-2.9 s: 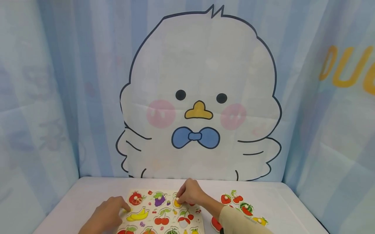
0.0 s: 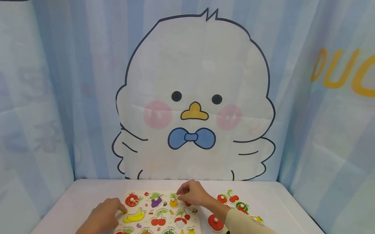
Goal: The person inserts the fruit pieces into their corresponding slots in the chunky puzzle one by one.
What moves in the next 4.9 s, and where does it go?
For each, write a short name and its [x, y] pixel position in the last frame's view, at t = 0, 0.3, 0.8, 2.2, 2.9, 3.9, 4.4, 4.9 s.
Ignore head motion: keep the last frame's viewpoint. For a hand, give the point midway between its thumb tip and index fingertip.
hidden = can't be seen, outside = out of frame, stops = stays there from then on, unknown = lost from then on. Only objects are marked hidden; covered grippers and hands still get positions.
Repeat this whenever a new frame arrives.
strawberry puzzle piece: [222, 198] [222, 198] [222, 198] [222, 198] [221, 200] [221, 199] [218, 199] [211, 199]
right hand: [179, 195] [185, 194] [195, 193] [218, 193] [221, 197] [223, 196] [219, 194] [212, 194]

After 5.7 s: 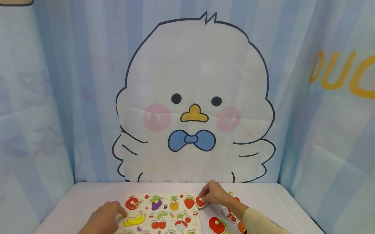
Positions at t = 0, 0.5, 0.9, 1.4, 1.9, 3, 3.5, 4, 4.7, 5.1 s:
strawberry puzzle piece: [200, 202] [194, 202] [191, 203] stops
right hand: [202, 198] [196, 199] [193, 199] [190, 199] [191, 199] [190, 199] [190, 200] [192, 200] [204, 210] [212, 220]

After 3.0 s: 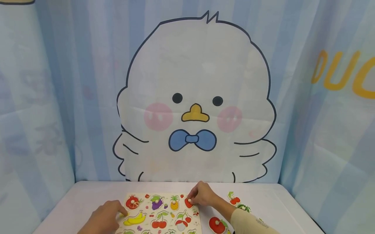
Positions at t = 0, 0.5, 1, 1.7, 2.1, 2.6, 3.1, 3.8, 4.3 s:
right hand: [191, 199] [190, 199] [192, 200] [204, 210] [212, 220] [222, 230] outside stops

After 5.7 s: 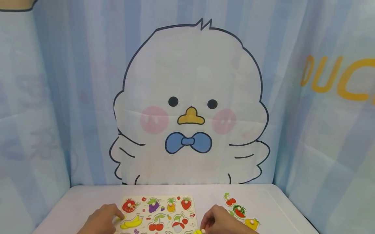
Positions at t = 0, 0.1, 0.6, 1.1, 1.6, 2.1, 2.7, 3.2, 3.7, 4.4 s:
banana puzzle piece: [199, 231] [197, 231] [187, 226] [174, 225] [163, 224] [151, 225] [136, 225] [130, 225] [127, 224] [127, 224]
right hand: [205, 227] [203, 227] [193, 223] [180, 221] [168, 220] [157, 220] [143, 220] [137, 219] [133, 219] [132, 219]

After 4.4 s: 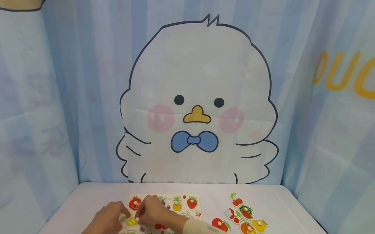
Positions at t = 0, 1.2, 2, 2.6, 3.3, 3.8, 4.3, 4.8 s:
right hand: [138, 217] [156, 213] [188, 205] [212, 199] [228, 194] [234, 197] stops

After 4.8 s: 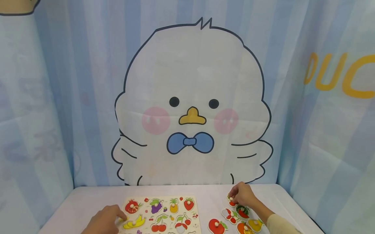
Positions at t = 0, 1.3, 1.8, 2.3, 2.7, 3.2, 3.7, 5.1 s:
cherry puzzle piece: [233, 201] [212, 205] [199, 210] [186, 215] [177, 219] [167, 223] [161, 224] [158, 225]
right hand: [232, 197] [211, 201] [198, 205] [186, 211] [177, 214] [168, 218] [161, 220] [159, 222]

